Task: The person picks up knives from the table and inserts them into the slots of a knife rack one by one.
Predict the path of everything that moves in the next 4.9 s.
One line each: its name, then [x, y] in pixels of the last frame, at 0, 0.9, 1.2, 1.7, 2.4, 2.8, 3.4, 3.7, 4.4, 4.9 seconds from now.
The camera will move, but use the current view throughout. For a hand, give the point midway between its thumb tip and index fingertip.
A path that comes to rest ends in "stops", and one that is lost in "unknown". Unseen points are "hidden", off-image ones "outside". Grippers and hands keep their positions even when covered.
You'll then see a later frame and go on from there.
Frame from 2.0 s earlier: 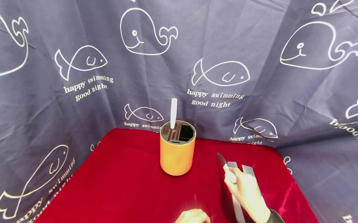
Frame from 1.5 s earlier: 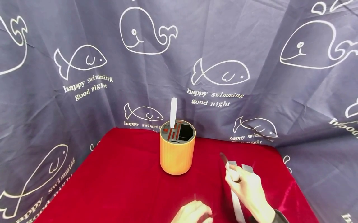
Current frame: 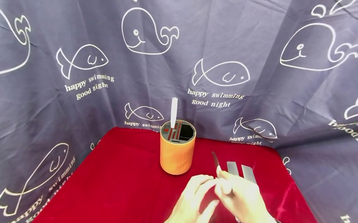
small white-handled knife: [219, 168] [213, 172] [211, 173] [208, 175] [204, 177] [202, 178] [193, 178] [191, 178] [183, 175] [180, 173]
left hand: [216, 193] [214, 193] [213, 196] [211, 198] [208, 197] unknown
right hand: [217, 180] [210, 183] [209, 187] [206, 191] [200, 193] [200, 195] [197, 194] [206, 185] [199, 147] [189, 138]

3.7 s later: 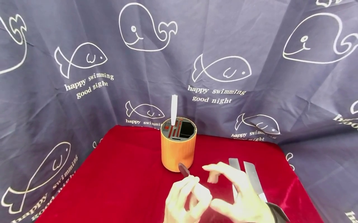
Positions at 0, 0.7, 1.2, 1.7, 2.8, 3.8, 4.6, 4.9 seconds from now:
small white-handled knife: [190, 177] [182, 174] [179, 173] [177, 172] [166, 168] [154, 153] [147, 139] [147, 135]
left hand: [199, 195] [188, 193] [182, 188] [180, 188] [163, 179] [151, 172] [140, 161] [140, 153]
right hand: [206, 184] [199, 145] [189, 135] stops

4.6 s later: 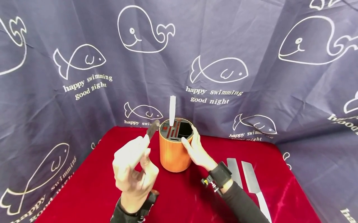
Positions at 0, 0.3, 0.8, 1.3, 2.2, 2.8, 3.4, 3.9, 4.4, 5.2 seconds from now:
small white-handled knife: [147, 138] [146, 134] [150, 129] [154, 125] [157, 123] [158, 122] [160, 123] stops
left hand: [139, 159] [139, 151] [141, 144] [145, 136] [150, 127] [152, 125] [154, 124] [154, 123] [153, 122] [156, 120]

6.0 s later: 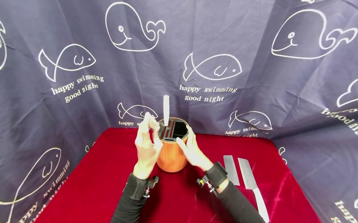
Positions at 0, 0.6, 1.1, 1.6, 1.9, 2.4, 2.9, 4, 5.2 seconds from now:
small white-handled knife: [157, 125] [158, 124] [160, 125] [161, 125] [161, 125] [162, 126] [162, 124] [164, 123] [164, 122]
left hand: [151, 121] [152, 121] [154, 121] [156, 120] [156, 120] [156, 120] [157, 117] [160, 113] [160, 112]

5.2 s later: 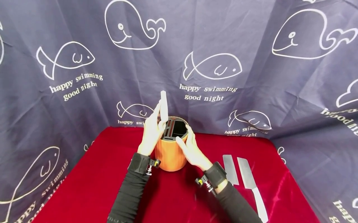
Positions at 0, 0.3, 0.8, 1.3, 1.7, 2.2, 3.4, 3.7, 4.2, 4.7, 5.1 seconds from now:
left hand: [160, 111] [160, 115] [156, 121] [150, 136] [152, 140] [160, 147] [177, 163] [180, 165] [185, 172] [188, 180] [191, 186]
right hand: [180, 132] [180, 132] [180, 133] [182, 133] [188, 131] [192, 134] [202, 145] [204, 150] [206, 157] [205, 166] [206, 172]

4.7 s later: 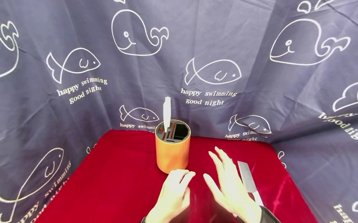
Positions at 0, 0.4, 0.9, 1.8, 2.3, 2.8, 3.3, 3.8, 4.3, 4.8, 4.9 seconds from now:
white-handled knife with rectangular blade: [229, 169] [229, 169] [229, 169] [229, 169] [229, 169] [224, 176] [223, 170] [226, 169] [223, 164] stops
left hand: [189, 180] [192, 186] [197, 195] [202, 204] [205, 207] [208, 210] [210, 212] [211, 212] [204, 210] stops
right hand: [206, 167] [206, 173] [211, 183] [228, 198] [231, 203] [233, 206] [242, 200] [245, 190] [244, 180] [241, 171] [240, 171]

